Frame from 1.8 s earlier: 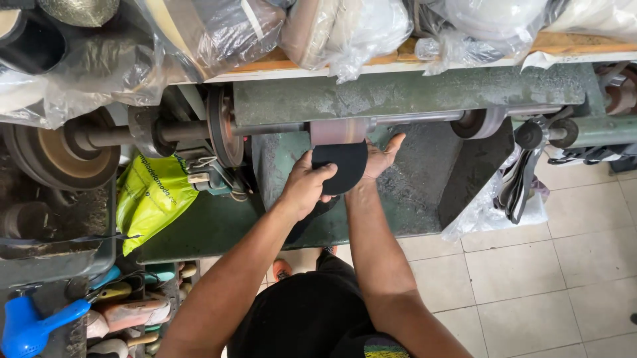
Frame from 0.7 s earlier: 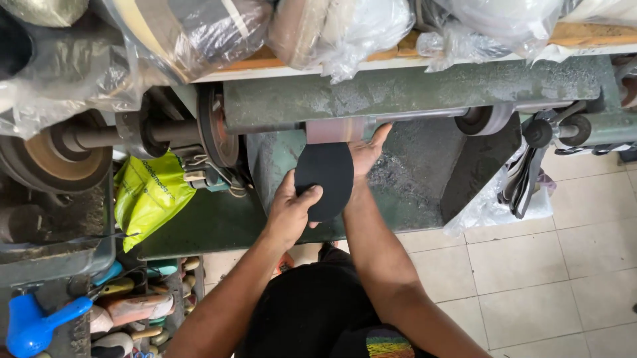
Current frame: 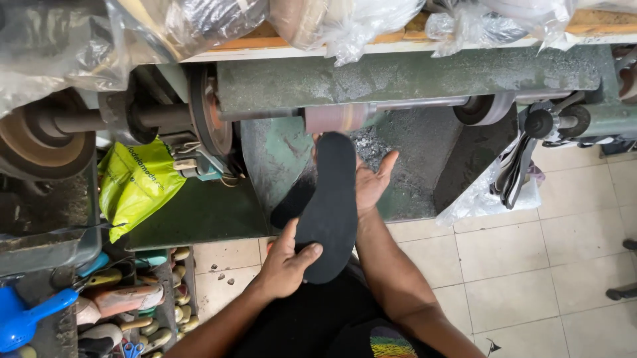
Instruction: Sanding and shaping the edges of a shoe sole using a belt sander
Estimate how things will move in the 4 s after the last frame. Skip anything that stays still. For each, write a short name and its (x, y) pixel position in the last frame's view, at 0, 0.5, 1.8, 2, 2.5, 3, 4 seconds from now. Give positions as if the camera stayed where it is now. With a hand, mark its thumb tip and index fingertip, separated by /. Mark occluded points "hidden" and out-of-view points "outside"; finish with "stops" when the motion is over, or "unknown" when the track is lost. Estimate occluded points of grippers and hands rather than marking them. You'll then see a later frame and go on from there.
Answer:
black shoe sole: (330, 206) (333, 172) (315, 159) (314, 166) (327, 199) (326, 187) (334, 206)
left hand: (317, 245)/(297, 218) (318, 202)/(312, 180) (307, 185)/(306, 173) (307, 190)/(304, 180) (287, 156)/(323, 142) (256, 135)/(315, 110) (253, 158)/(321, 131)
right hand: (398, 153)/(339, 131) (397, 134)/(355, 110) (378, 128)/(354, 114) (386, 121)/(348, 108) (328, 191)/(332, 166) (331, 183)/(340, 153) (338, 197)/(345, 164)

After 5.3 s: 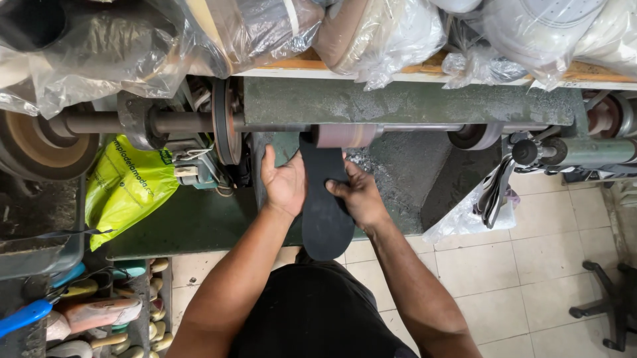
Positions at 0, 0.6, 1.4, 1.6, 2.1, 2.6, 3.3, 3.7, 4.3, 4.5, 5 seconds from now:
black shoe sole: (323, 194) (336, 214) (333, 206) (333, 213) (333, 195) (323, 204) (319, 160) (323, 159) (343, 198) (344, 186) (342, 167)
left hand: (269, 147)/(317, 133) (283, 164)/(335, 148) (312, 182)/(331, 164) (322, 236)/(318, 211) (314, 200)/(314, 179) (305, 216)/(300, 196) (300, 144)/(294, 133) (307, 145)/(296, 135) (288, 158)/(337, 148) (294, 163)/(333, 153) (300, 156)/(343, 144)
right hand: (323, 182)/(326, 162) (339, 208)/(344, 182) (339, 198)/(350, 175) (339, 211)/(347, 191) (403, 155)/(356, 136) (389, 159)/(332, 139) (389, 151)/(326, 130) (384, 167)/(332, 141) (352, 228)/(358, 208) (357, 202)/(357, 188) (357, 163)/(359, 156)

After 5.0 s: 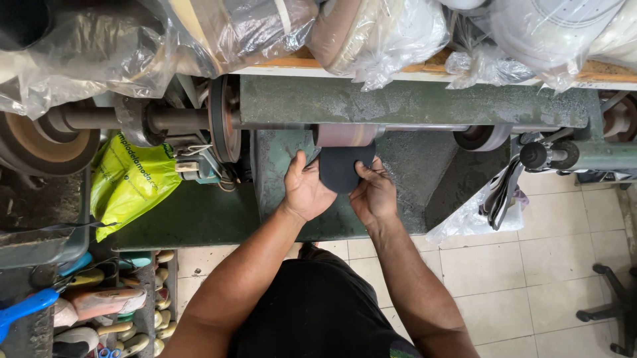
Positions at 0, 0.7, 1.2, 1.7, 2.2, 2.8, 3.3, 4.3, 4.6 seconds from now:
black shoe sole: (342, 163) (352, 182) (332, 178) (333, 190) (350, 183) (353, 221) (445, 272) outside (622, 180)
left hand: (299, 151)/(344, 140) (335, 165)/(331, 151) (318, 167)/(318, 129) (313, 176)/(307, 134) (338, 178)/(343, 136) (337, 227)/(348, 181) (424, 270)/(452, 239) (599, 193)/(609, 175) (599, 165)/(601, 152)
right hand: (358, 159)/(361, 152) (360, 217)/(372, 182) (333, 197)/(336, 168) (344, 223)/(343, 191) (349, 202)/(354, 175) (357, 268)/(358, 245) (431, 324)/(440, 294) outside (631, 186)/(626, 168)

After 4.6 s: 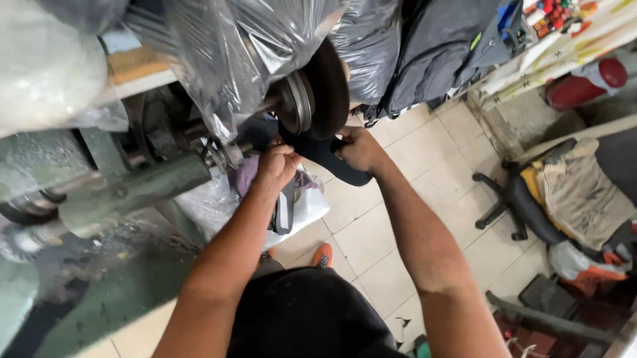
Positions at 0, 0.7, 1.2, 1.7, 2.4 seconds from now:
black shoe sole: (326, 154) (335, 155) (397, 189) (348, 169) (372, 174)
left hand: (296, 148)/(288, 136) (320, 149)/(308, 140) (355, 193)/(347, 176) (350, 170)/(338, 154) (342, 169)/(333, 140)
right hand: (337, 157)/(328, 138) (334, 147)/(326, 126) (433, 185)/(408, 173) (370, 189)/(365, 160) (396, 200)/(392, 173)

